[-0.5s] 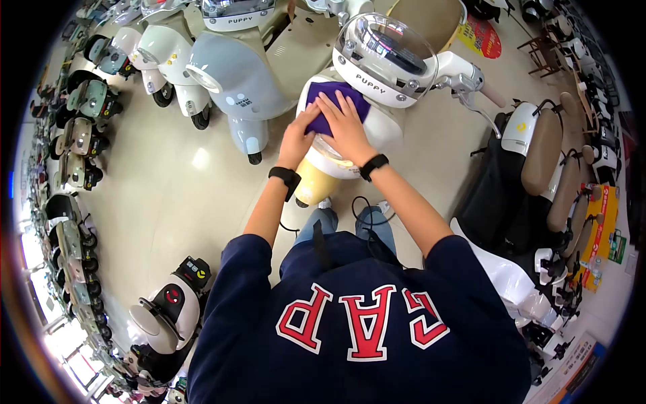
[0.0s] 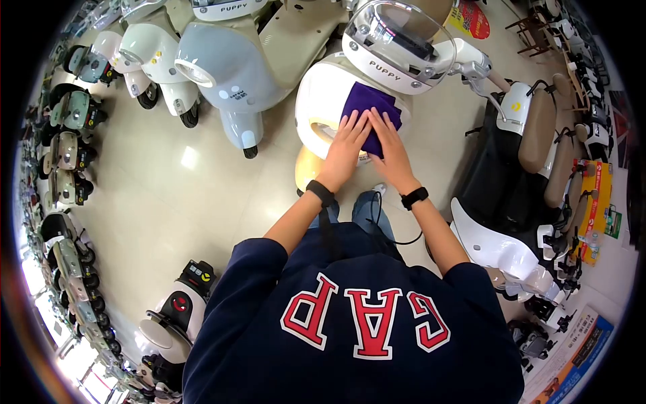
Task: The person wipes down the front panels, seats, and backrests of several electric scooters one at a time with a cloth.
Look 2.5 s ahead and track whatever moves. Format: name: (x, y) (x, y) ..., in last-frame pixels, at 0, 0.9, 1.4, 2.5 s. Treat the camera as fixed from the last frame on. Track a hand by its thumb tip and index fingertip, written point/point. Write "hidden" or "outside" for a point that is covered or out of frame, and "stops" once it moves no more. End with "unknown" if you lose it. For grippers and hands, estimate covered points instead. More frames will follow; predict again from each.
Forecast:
purple cloth: (371, 116) (316, 100) (354, 104) (353, 113)
left hand: (355, 147)/(372, 120) (307, 135)/(303, 110) (347, 138)/(350, 109) (345, 143)/(342, 115)
right hand: (372, 152)/(371, 115) (313, 125)/(299, 104) (364, 137)/(347, 104) (358, 139)/(338, 111)

